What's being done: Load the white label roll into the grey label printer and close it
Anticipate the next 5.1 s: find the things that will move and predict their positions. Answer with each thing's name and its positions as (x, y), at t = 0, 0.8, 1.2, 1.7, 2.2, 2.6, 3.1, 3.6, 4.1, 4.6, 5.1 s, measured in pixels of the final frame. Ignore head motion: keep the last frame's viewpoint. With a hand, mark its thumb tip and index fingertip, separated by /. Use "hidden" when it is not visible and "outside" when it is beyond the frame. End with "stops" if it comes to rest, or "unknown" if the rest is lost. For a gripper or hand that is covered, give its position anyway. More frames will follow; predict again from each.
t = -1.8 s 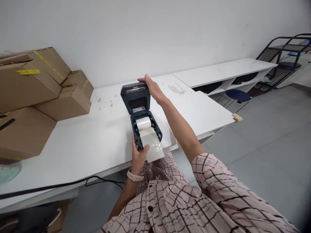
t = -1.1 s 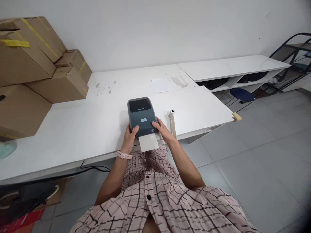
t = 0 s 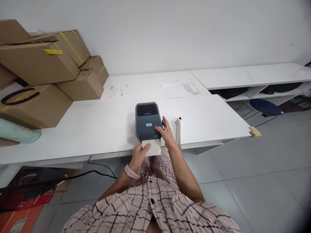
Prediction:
grey label printer: (148, 121) (148, 121) (148, 120) (147, 111) (147, 107) (147, 107) (148, 109) (147, 109) (147, 109) (147, 109) (146, 107)
wide white label roll: (147, 117) (147, 117) (147, 117) (147, 117) (146, 116) (146, 117) (166, 110) stops
small narrow label roll: (179, 121) (179, 121) (179, 121) (179, 121) (179, 121) (179, 121) (179, 121) (179, 121) (177, 120) (183, 118) (148, 121)
left hand: (152, 142)/(152, 143) (133, 129)/(134, 122) (131, 131)/(133, 123) (139, 117)/(134, 108) (142, 119)/(141, 110) (141, 121)/(140, 110) (141, 121)/(136, 109) (139, 122)/(140, 113) (139, 122)/(141, 117) (140, 122)/(141, 110) (140, 122)/(140, 110)
right hand: (155, 124)/(162, 115) (164, 123)/(161, 117) (169, 122)/(163, 116) (159, 91)/(160, 84) (145, 115)/(141, 106) (148, 124)/(140, 113) (165, 114)/(165, 104) (182, 117)/(181, 112) (178, 127)/(176, 117) (182, 120)/(177, 116) (146, 123)/(143, 119)

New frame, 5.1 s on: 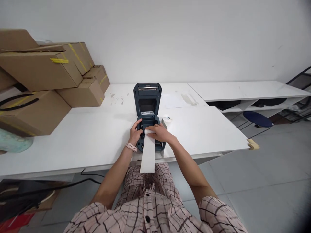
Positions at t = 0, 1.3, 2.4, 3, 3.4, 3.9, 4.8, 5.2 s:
grey label printer: (148, 117) (148, 117) (150, 118) (150, 130) (151, 130) (151, 131) (150, 129) (149, 120)
left hand: (142, 132)/(142, 120) (146, 131)/(143, 119) (149, 140)/(137, 129) (139, 136)/(134, 130) (147, 139)/(141, 131) (158, 155)/(151, 162) (140, 131)/(137, 127) (145, 130)/(139, 119)
right hand: (148, 134)/(144, 129) (147, 148)/(146, 141) (164, 83)/(159, 80) (159, 138)/(154, 130) (160, 141)/(154, 133) (159, 142)/(154, 134) (171, 112)/(167, 100) (159, 90)/(161, 78)

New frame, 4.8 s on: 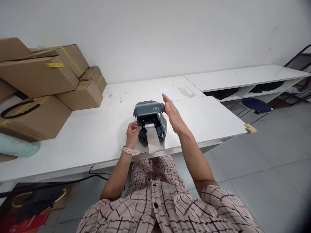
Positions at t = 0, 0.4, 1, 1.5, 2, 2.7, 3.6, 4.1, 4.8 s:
grey label printer: (150, 122) (147, 114) (148, 112) (147, 112) (147, 111) (148, 110) (148, 111) stops
wide white label roll: (164, 118) (164, 118) (164, 118) (164, 118) (164, 118) hidden (148, 121) stops
small narrow label roll: (150, 126) (150, 126) (148, 127) (182, 121) (179, 123) stops
left hand: (141, 125)/(137, 122) (145, 125)/(138, 115) (142, 127)/(139, 114) (142, 127)/(139, 114) (143, 127)/(135, 115) (143, 127)/(136, 114) (143, 126)/(137, 114) (144, 125)/(138, 114) (149, 137)/(138, 129)
right hand: (166, 102)/(162, 92) (154, 82)/(155, 71) (145, 126)/(143, 127) (182, 124)/(181, 118) (173, 117)/(170, 108) unknown

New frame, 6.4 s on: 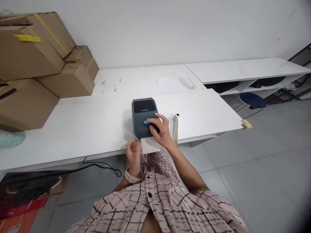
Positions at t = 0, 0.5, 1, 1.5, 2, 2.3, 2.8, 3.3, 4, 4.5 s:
grey label printer: (145, 117) (145, 117) (144, 119) (146, 120) (144, 118) (142, 111) (144, 103) stops
wide white label roll: (144, 114) (144, 114) (144, 114) (144, 114) (144, 114) (144, 114) (143, 114) (143, 114) (165, 106) (164, 108)
left hand: (139, 141)/(136, 138) (149, 144)/(146, 151) (129, 134)/(132, 135) (132, 134)/(131, 125) (130, 131)/(131, 122) (128, 114)/(128, 108) (135, 119)/(134, 113) stops
right hand: (151, 126)/(147, 121) (144, 128)/(141, 125) (143, 130)/(142, 125) (162, 126)/(160, 118) (163, 125)/(161, 117) (155, 100)/(161, 87) (140, 105)/(138, 95) (145, 121)/(136, 107) (168, 111)/(166, 101) (174, 117)/(170, 113)

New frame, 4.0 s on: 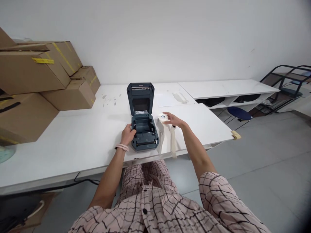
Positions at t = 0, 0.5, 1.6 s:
small narrow label roll: (173, 128) (172, 127) (142, 130)
right hand: (166, 123)/(163, 114) (172, 128)/(167, 125) (146, 146)/(141, 142)

